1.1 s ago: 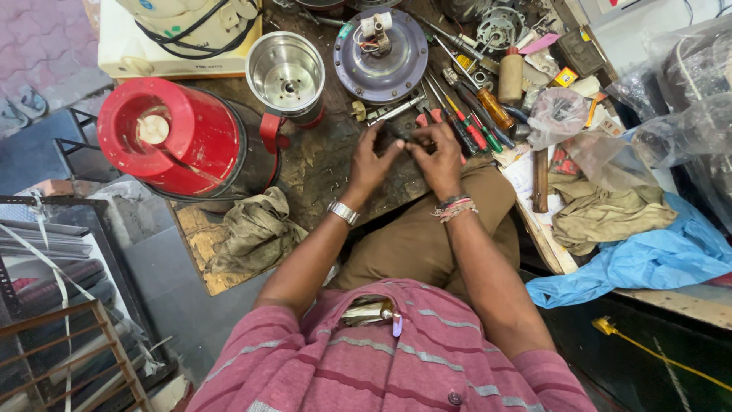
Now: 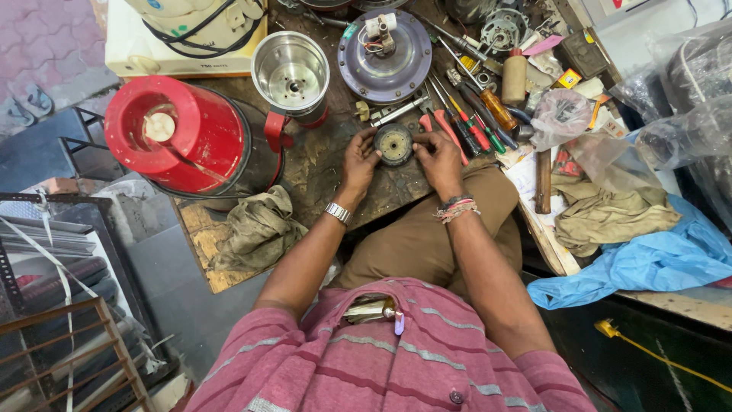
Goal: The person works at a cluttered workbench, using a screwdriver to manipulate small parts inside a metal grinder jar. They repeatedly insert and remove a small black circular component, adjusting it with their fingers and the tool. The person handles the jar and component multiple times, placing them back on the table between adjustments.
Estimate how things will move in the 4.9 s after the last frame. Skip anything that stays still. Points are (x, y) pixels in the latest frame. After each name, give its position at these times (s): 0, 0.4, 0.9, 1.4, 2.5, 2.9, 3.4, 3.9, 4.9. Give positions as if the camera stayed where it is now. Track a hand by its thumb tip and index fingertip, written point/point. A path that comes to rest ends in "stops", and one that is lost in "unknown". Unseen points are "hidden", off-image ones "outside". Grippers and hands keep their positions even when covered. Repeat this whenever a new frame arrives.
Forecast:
black circular rubber component: (393, 144) (393, 139) (398, 140) (397, 146) (414, 146) (408, 146) stops
left hand: (381, 152)/(375, 129) (380, 147)/(372, 126) (397, 148)/(388, 133) (400, 149)/(389, 130) (404, 147)/(402, 132) (396, 147)/(393, 127) (413, 165)/(400, 119) (412, 160)/(401, 129) (407, 161)/(402, 128)
right hand: (415, 145)/(416, 136) (401, 162)/(399, 135) (410, 146)/(411, 130) (408, 152)/(413, 132) (410, 150)/(422, 128) (405, 152)/(417, 128) (412, 150)/(419, 129) (413, 147)/(418, 125) (418, 144)/(425, 137)

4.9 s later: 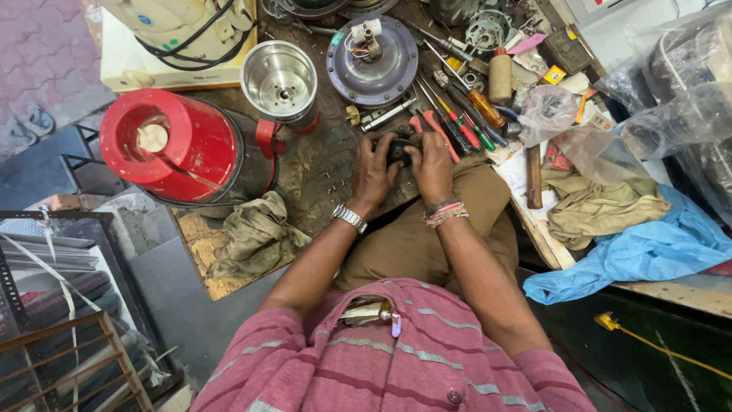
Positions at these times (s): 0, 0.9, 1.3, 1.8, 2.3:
black circular rubber component: (399, 149) (400, 147) (405, 151) (393, 152) (328, 158)
left hand: (400, 165)/(392, 132) (396, 163)/(384, 142) (396, 163)/(392, 149) (378, 151)/(373, 142) (314, 153)/(310, 139)
right hand: (409, 148)/(416, 141) (396, 157)/(417, 147) (404, 159)/(424, 153) (410, 150)/(417, 138) (429, 143)/(433, 138)

